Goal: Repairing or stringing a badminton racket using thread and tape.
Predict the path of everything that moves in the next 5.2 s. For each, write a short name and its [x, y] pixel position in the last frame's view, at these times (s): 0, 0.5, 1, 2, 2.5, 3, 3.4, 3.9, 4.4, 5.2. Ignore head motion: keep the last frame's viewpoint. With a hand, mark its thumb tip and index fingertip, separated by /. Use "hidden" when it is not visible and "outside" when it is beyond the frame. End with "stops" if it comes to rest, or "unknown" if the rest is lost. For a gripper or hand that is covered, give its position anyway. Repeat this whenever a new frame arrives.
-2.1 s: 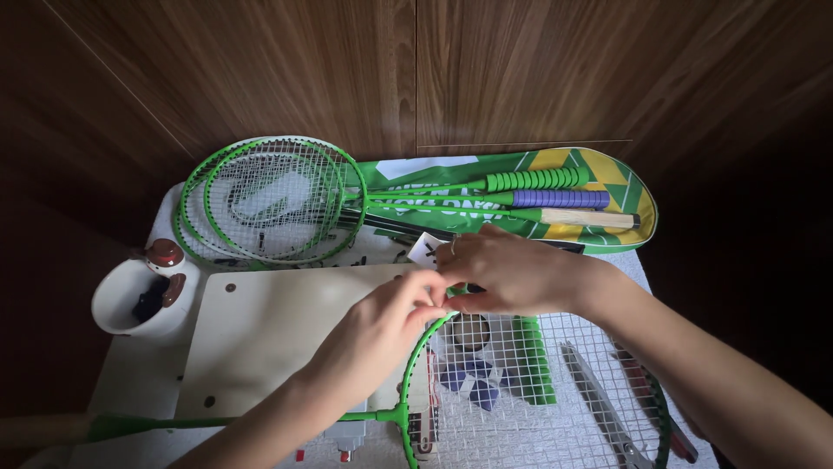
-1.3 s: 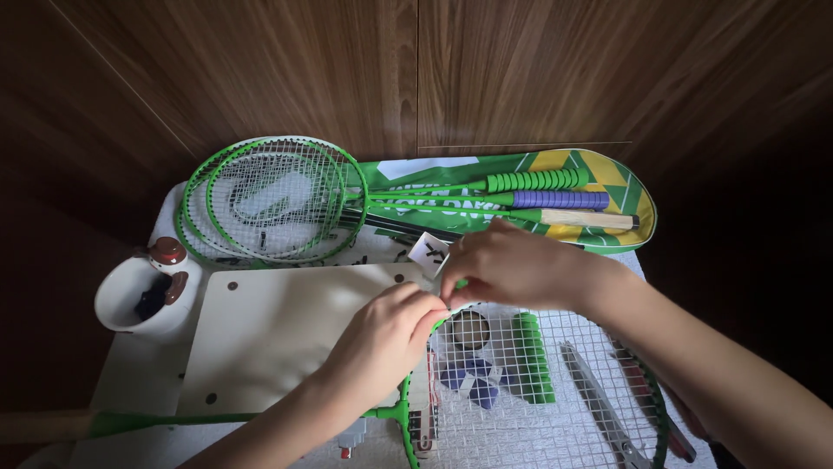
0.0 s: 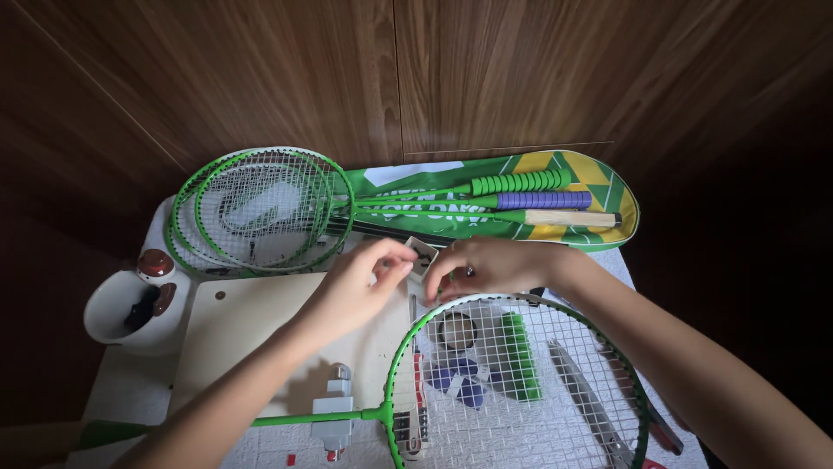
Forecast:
green and white badminton racket with bare wooden handle: [385, 413] [383, 416] [381, 417] [391, 377] [391, 377] [391, 377] [387, 386] [382, 398] [383, 407] [380, 399]
small metal vise crank with red tips: [331, 455] [331, 455] [331, 455] [331, 455] [331, 455] [331, 449] [331, 446] [331, 441] [338, 437] [341, 420]
left hand: [409, 271]/[412, 261] [418, 334]/[417, 311] [412, 342]/[422, 310] [222, 445]/[221, 415] [355, 429]/[341, 437] [340, 427]/[342, 441] [329, 424]/[354, 456] [325, 428]/[337, 448] [334, 425]/[339, 420] [335, 418]/[333, 419]
right hand: [441, 304]/[428, 302] [450, 291]/[450, 298] [439, 320]/[435, 318] outside/[732, 411] unknown

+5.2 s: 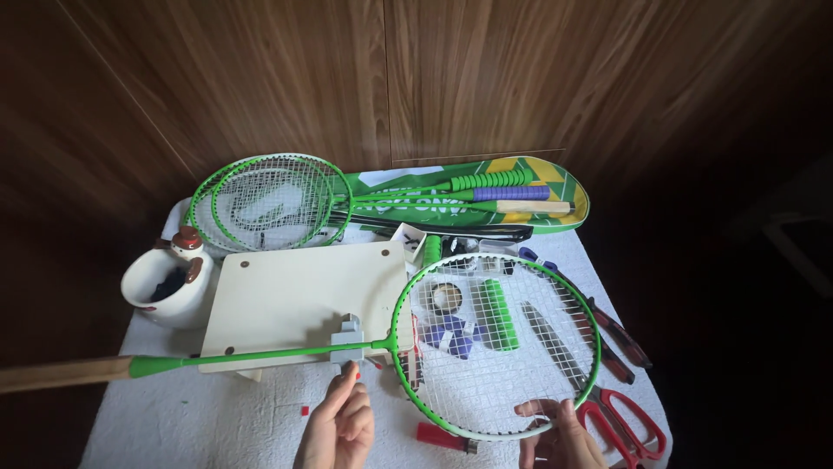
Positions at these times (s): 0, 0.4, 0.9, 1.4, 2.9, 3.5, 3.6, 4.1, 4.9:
small metal vise crank with red tips: [354, 374] [364, 369] [346, 377] [342, 375] [344, 375] [343, 377] [341, 376] [336, 375] [334, 380]
left hand: [348, 376]/[346, 376] [359, 372]/[361, 381] [300, 379]/[289, 352] [324, 347]/[326, 326] [319, 357]/[326, 331] [304, 362]/[319, 337] stops
right hand: [567, 393]/[522, 415] [585, 375]/[536, 396] [464, 448]/[446, 444] [363, 367]/[320, 383] [360, 377]/[336, 394] [353, 388]/[354, 386] [348, 384]/[350, 398] [344, 368]/[332, 391] [349, 368]/[327, 389]

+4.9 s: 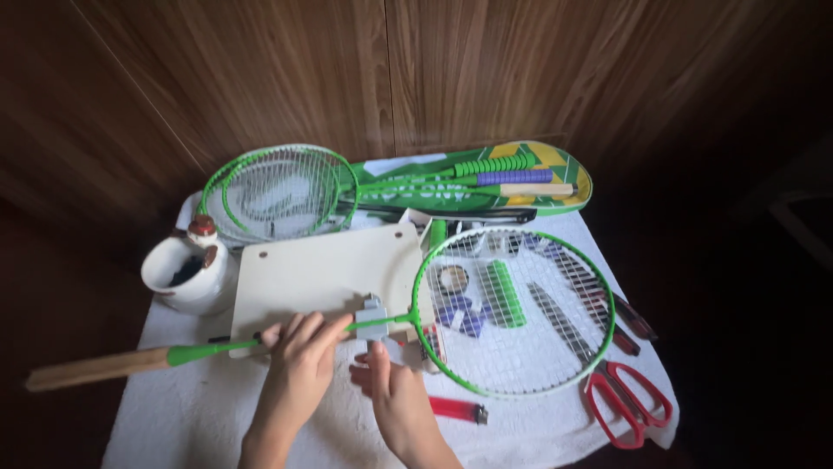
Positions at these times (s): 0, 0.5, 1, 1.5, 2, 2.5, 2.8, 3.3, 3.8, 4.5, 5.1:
small metal vise crank with red tips: [371, 352] [373, 357] [374, 351] [382, 349] [373, 353] [387, 346] [376, 352] [375, 350] [376, 345] [385, 346] [389, 333]
left hand: [335, 336]/[349, 315] [338, 340]/[352, 318] [338, 338]/[348, 319] [348, 355]/[339, 349] [388, 350]/[360, 348] [387, 352]/[370, 364] [388, 353]/[368, 358] [385, 350]/[367, 352] [385, 347]/[366, 347] [387, 349]/[354, 336] [386, 350]/[387, 300]
right hand: [381, 342]/[359, 364] [379, 344]/[355, 373] [393, 344]/[356, 360] [396, 348]/[364, 369] [387, 355]/[349, 363] [386, 352]/[353, 359] [389, 346]/[363, 357] [388, 347]/[357, 361] [390, 340]/[356, 355] [394, 345]/[361, 358] [386, 336]/[343, 323]

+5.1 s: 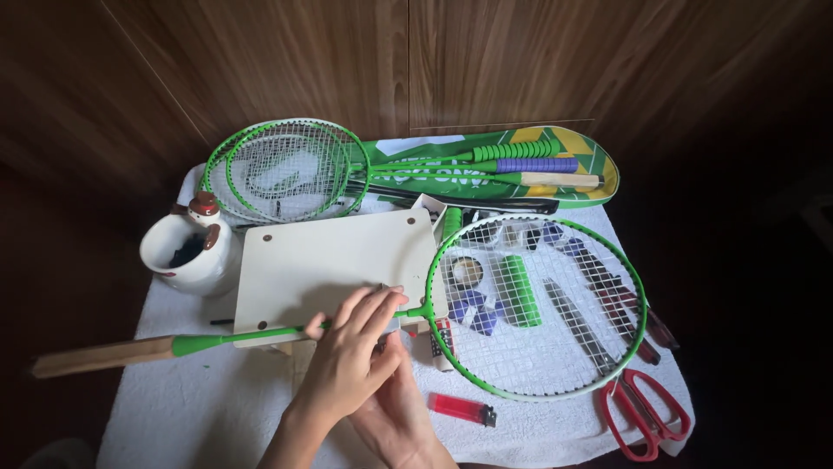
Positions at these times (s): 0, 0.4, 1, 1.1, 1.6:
left hand: [395, 349]/[399, 297] [390, 352]/[408, 306] stops
right hand: [396, 335]/[351, 318] [394, 334]/[348, 318] [398, 339]/[357, 326] [400, 344]/[366, 334] [395, 343]/[354, 340]

